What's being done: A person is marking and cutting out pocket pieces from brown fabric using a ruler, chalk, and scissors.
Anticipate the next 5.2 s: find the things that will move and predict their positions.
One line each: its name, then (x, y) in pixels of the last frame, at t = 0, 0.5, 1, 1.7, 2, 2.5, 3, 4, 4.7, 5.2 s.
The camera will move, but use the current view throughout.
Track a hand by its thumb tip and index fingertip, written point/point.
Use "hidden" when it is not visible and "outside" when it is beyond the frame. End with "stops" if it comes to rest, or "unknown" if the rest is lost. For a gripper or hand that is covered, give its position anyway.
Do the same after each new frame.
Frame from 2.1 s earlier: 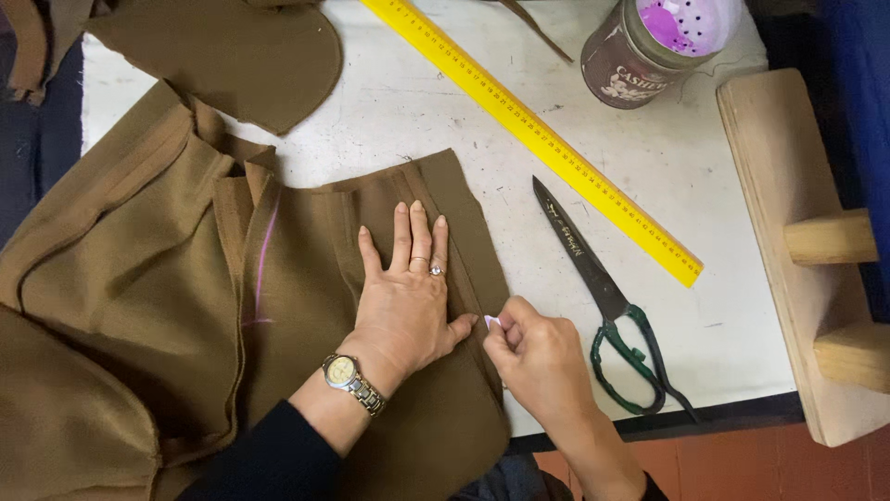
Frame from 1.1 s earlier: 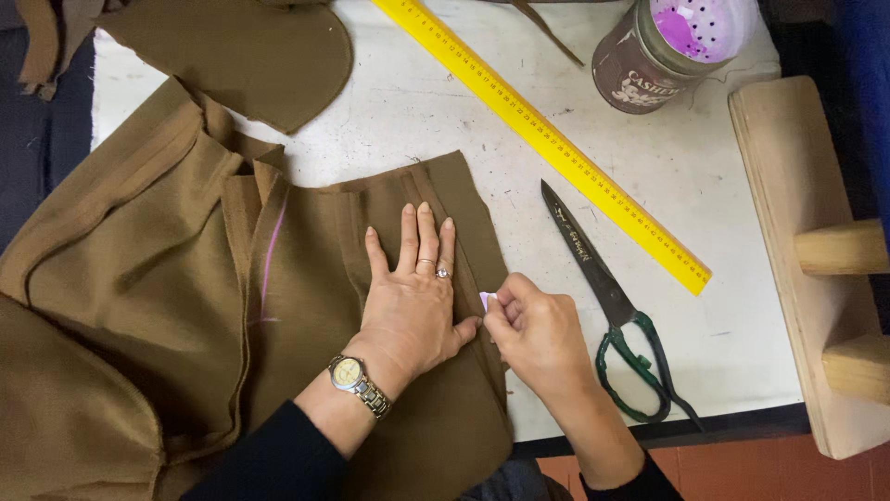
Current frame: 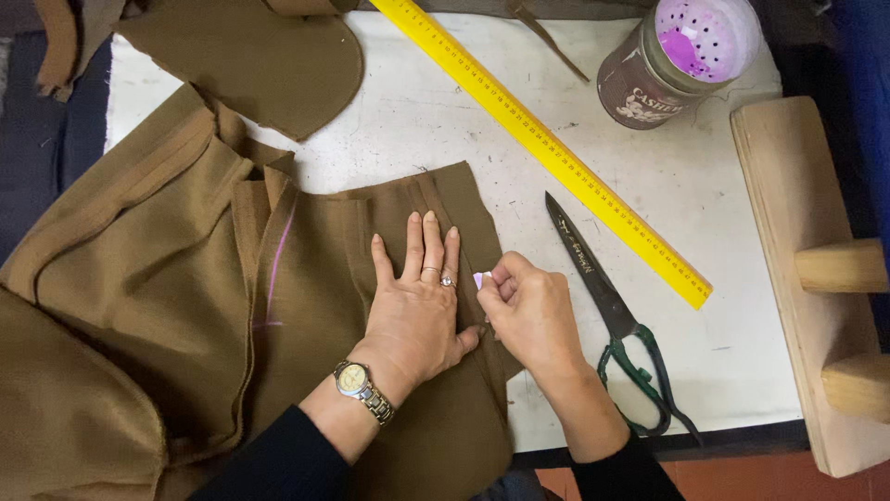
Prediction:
pale purple tailor's chalk: (481, 280) (485, 250) (473, 276) (485, 270) (483, 256) (467, 253) (457, 200) (435, 180) (548, 183) (646, 204)
large brown garment: (245, 337) (244, 335) (246, 334) (246, 334) (246, 333) (245, 333) (246, 332) (246, 334) (225, 331) (235, 321)
left hand: (476, 340)/(451, 237) (478, 339)/(452, 237) (457, 308)/(439, 226) (457, 266)/(435, 210) (457, 266)/(434, 211) (456, 265)/(433, 212) (455, 267)/(433, 212) (455, 269)/(434, 208) (428, 395)/(395, 279) (273, 459)/(264, 445)
right hand: (489, 283)/(492, 291) (501, 250)/(498, 254) (486, 277)/(485, 284) (500, 271)/(498, 275) (492, 255)/(499, 259) (474, 256)/(483, 261) (464, 205)/(468, 207) (449, 180)/(451, 185) (563, 183)/(565, 188) (667, 215)/(662, 211)

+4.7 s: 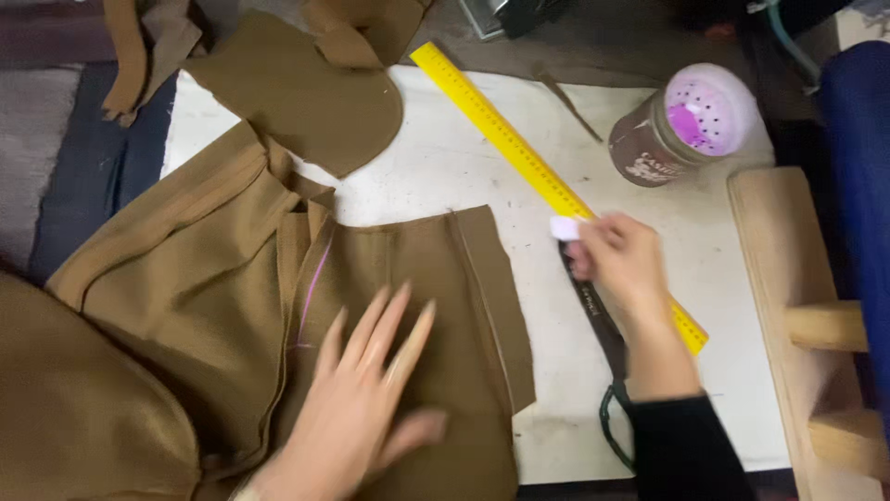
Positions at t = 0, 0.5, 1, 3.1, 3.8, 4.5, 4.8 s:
pale purple tailor's chalk: (565, 228) (650, 252) stops
large brown garment: (273, 348) (262, 337) hidden outside stops
green-handled scissors: (612, 348) (612, 348) (625, 364) (576, 441) (551, 414) (547, 406) (551, 405)
brown fabric pocket piece: (501, 303) (501, 303) (501, 303) (418, 285) (409, 283) stops
left hand: (449, 419)/(428, 310) (286, 473)/(277, 459) unknown
right hand: (577, 229)/(579, 233) (671, 265)/(666, 260) (636, 420)/(651, 375) (603, 467)/(581, 460) (551, 436)/(534, 442) outside/(567, 419) outside/(559, 430)

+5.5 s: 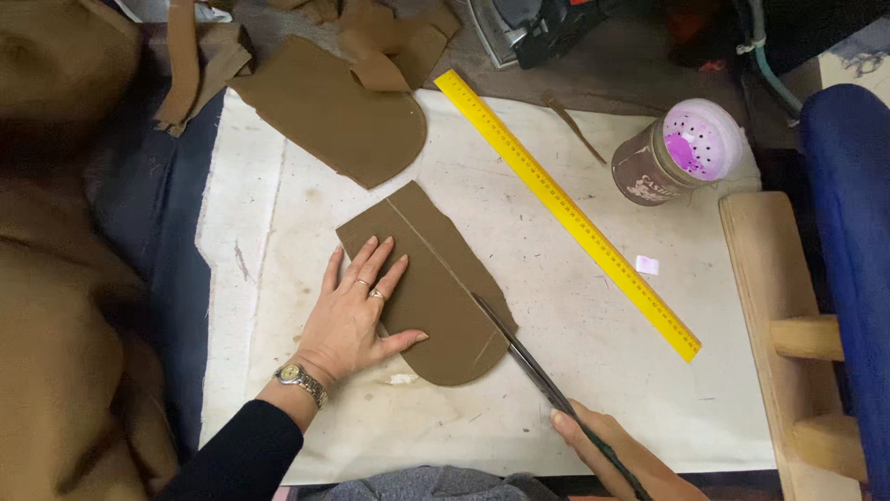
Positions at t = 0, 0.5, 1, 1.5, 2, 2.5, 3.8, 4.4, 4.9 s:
green-handled scissors: (556, 398) (549, 389) (533, 371) (533, 367) (519, 351) (508, 338) (486, 305) (464, 281) (461, 273)
left hand: (424, 336)/(404, 258) (425, 337)/(405, 257) (449, 356)/(410, 269) (450, 356)/(407, 269) (449, 357)/(405, 270) (448, 359)/(400, 270) (403, 309)/(360, 222) stops
right hand: outside/(557, 417) (566, 418)/(538, 417) (537, 393)/(527, 416) (536, 384)/(518, 401) (519, 374)/(500, 365) (510, 348)/(507, 376) (480, 310)/(473, 332) (453, 284)/(473, 316) (449, 271)/(473, 308)

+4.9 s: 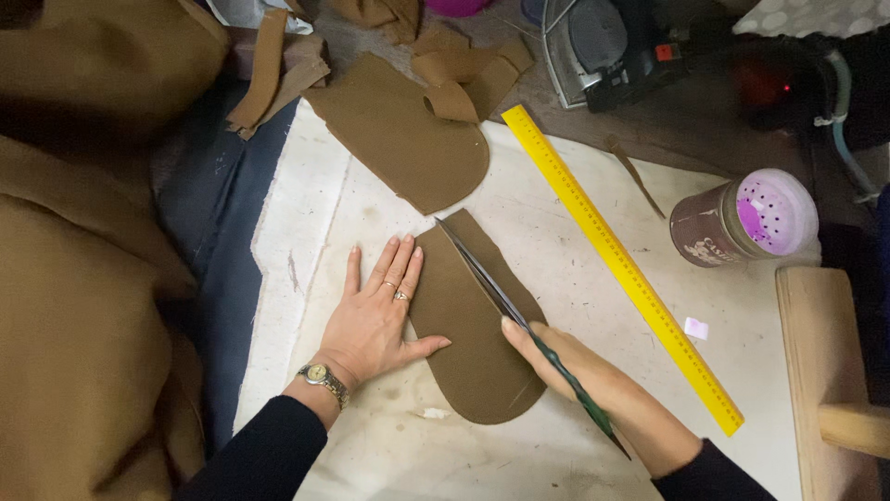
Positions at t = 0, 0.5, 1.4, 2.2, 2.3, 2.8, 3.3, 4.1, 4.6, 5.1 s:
green-handled scissors: (513, 315) (506, 307) (510, 310) (569, 317) (611, 326) (623, 410) (596, 398) (568, 379) (605, 431) (585, 370)
brown fabric pocket piece: (467, 320) (465, 320) (467, 318) (471, 329) (470, 329) (499, 325) (402, 273) (419, 298) (462, 328) (456, 326)
long brown fabric strip: hidden hidden hidden (541, 256) (579, 281) stops
left hand: (450, 345)/(422, 251) (452, 345)/(423, 249) (396, 246)/(387, 242) (409, 269)/(395, 244) (422, 262)/(395, 243) (471, 263)/(459, 234) (314, 312)/(292, 281) (350, 339)/(351, 298) (482, 336)/(477, 285) (496, 338)/(493, 283)
right hand: (505, 313)/(517, 350) (493, 306)/(516, 341) (494, 308)/(519, 347) (554, 326)/(572, 335) (594, 339)/(608, 348) (608, 440)/(623, 449) (599, 418)/(594, 445) (578, 390)/(579, 434) (624, 442)/(592, 475) (602, 393)/(593, 425)

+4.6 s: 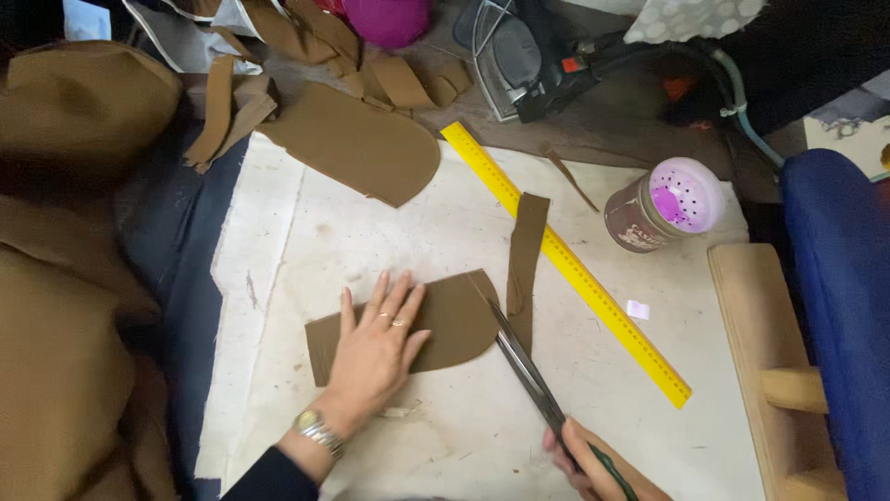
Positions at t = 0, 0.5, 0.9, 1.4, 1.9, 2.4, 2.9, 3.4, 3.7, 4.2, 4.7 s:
green-handled scissors: (551, 411) (525, 354) (527, 353) (529, 355) (529, 354) (528, 356) (528, 356) (514, 338) (510, 334) (524, 338) (585, 390)
long brown fabric strip: (523, 271) (523, 271) (523, 271) (523, 271) (523, 271) (523, 271) (523, 271) (523, 271) (523, 271) (523, 271) (562, 272)
right hand: (566, 419)/(542, 454) (539, 373)/(538, 406) (534, 376)/(550, 362) (537, 374)/(550, 401) (540, 370)/(550, 405) (541, 369)/(546, 407) (537, 370)/(551, 407) (512, 352)/(519, 382) (508, 348)/(521, 381) (521, 354)/(526, 381) (584, 420)/(578, 441)

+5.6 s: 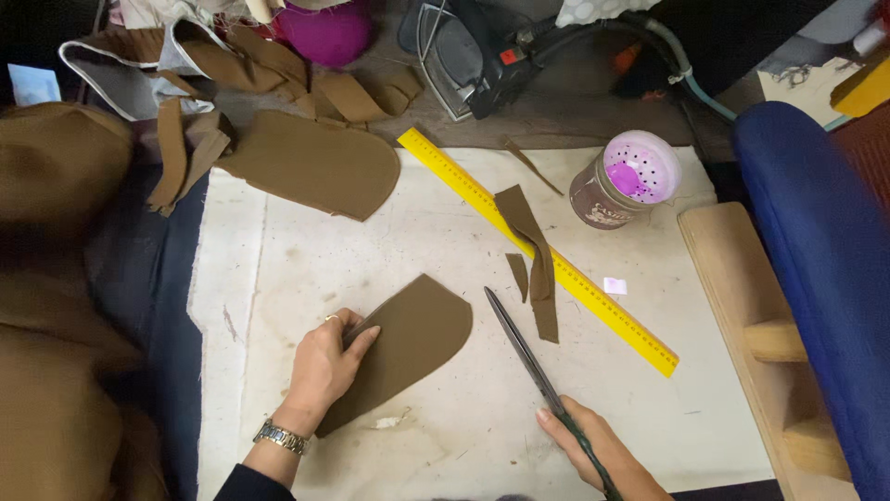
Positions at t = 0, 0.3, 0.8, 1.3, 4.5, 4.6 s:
green-handled scissors: (548, 392) (546, 391) (546, 393) (546, 393) hidden (656, 407)
brown fabric pocket piece: (398, 351) (394, 361) (395, 365) (395, 365) (350, 284) (350, 284)
long brown fabric strip: (537, 262) (537, 262) (537, 262) (537, 262) (504, 220) (492, 229)
left hand: (372, 329)/(360, 338) (372, 337)/(362, 349) (374, 340)/(366, 355) (375, 340)/(366, 355) (499, 206)/(496, 214) (484, 214)/(487, 220)

